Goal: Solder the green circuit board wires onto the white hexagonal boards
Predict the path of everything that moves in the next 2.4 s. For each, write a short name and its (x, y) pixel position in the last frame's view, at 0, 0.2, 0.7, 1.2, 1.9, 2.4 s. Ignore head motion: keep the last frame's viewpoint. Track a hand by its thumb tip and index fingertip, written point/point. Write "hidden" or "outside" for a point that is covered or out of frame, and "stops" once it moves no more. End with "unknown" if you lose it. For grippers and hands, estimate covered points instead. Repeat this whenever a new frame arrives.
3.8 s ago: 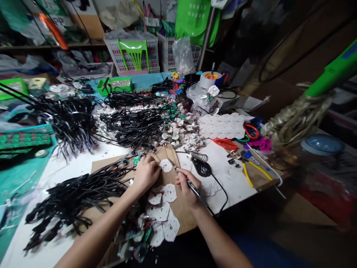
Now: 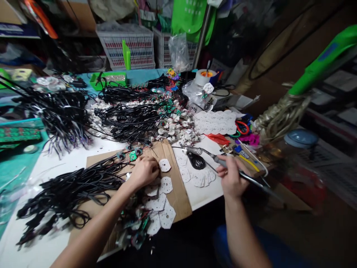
soldering iron: (231, 168) (220, 157) (211, 156) stops
white hexagonal board: (165, 165) (164, 183) (164, 164) (162, 181) stops
left hand: (157, 169)/(156, 172) (158, 181)/(157, 183) (151, 172)/(150, 171) (156, 191)/(153, 192) (154, 192)/(154, 191) (154, 190)/(155, 183)
right hand: (229, 156)/(218, 156) (208, 146)/(203, 151) (186, 168)/(182, 162) (186, 179)/(176, 157) (186, 181)/(180, 165) (190, 174)/(185, 173)

